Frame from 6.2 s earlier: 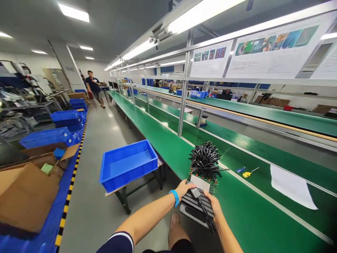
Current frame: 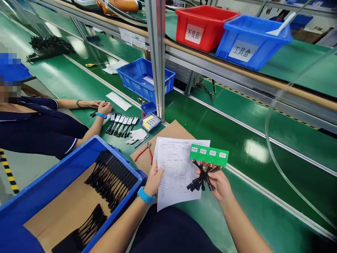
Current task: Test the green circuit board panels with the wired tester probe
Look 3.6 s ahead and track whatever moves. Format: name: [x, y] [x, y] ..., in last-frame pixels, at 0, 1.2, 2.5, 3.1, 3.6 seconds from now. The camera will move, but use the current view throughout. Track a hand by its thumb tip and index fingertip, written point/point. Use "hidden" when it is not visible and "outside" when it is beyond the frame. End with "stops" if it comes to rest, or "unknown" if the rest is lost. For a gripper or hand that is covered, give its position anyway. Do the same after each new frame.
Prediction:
white printed paper form: [178, 171] [209, 196] [109, 97] stops
four-unit green circuit panel with black cables: [209, 155] [204, 180] hidden hidden [106, 95]
white printed paper form: [163, 162] [163, 162] [180, 167] [184, 169] [176, 174]
five-unit green circuit panel with black cables: hidden [172, 156] [215, 166] [225, 172] [191, 166]
left hand: [164, 168]/[165, 160] [183, 163]/[179, 157] [169, 166]/[170, 161] [168, 169]/[170, 162] [168, 165]/[168, 162]
right hand: [208, 173]/[202, 165] [208, 190]/[212, 187] [212, 181]/[211, 175] [217, 189]/[219, 192] [195, 188]/[193, 179]

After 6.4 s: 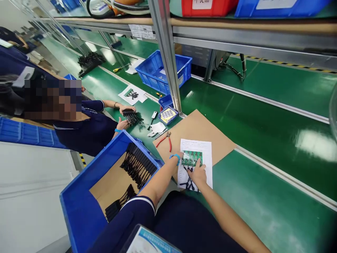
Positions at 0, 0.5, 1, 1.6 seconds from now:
white printed paper form: hidden hidden [196, 183] [213, 207]
five-unit green circuit panel with black cables: [192, 159] [219, 173] [268, 178] outside
right hand: [189, 169]/[199, 159] [195, 173]/[195, 165] [268, 191]/[245, 182] outside

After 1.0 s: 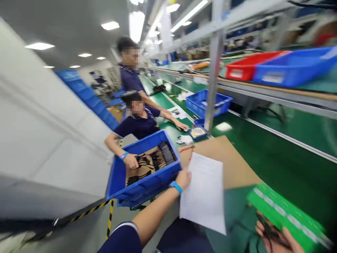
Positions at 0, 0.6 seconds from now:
white printed paper form: [204, 191] [212, 194]
five-unit green circuit panel with black cables: [284, 214] outside
left hand: [194, 171]/[193, 170] [214, 182]/[215, 175]
right hand: [279, 225]/[257, 214] outside

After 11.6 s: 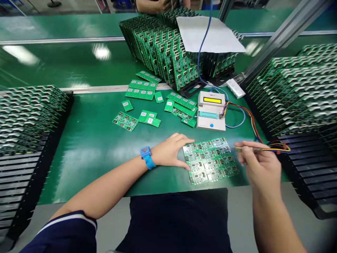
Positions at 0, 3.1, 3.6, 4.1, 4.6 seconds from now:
tester probe with multicolored wires: [240, 148] [190, 142] [196, 143] [196, 144] [193, 143]
left hand: [191, 172]/[196, 142] [185, 165]/[189, 159] [186, 163]/[189, 159] [187, 162]/[189, 158] [187, 162]/[185, 155]
right hand: [242, 148]/[241, 144] [193, 148]/[190, 143] [195, 146]/[192, 140] stops

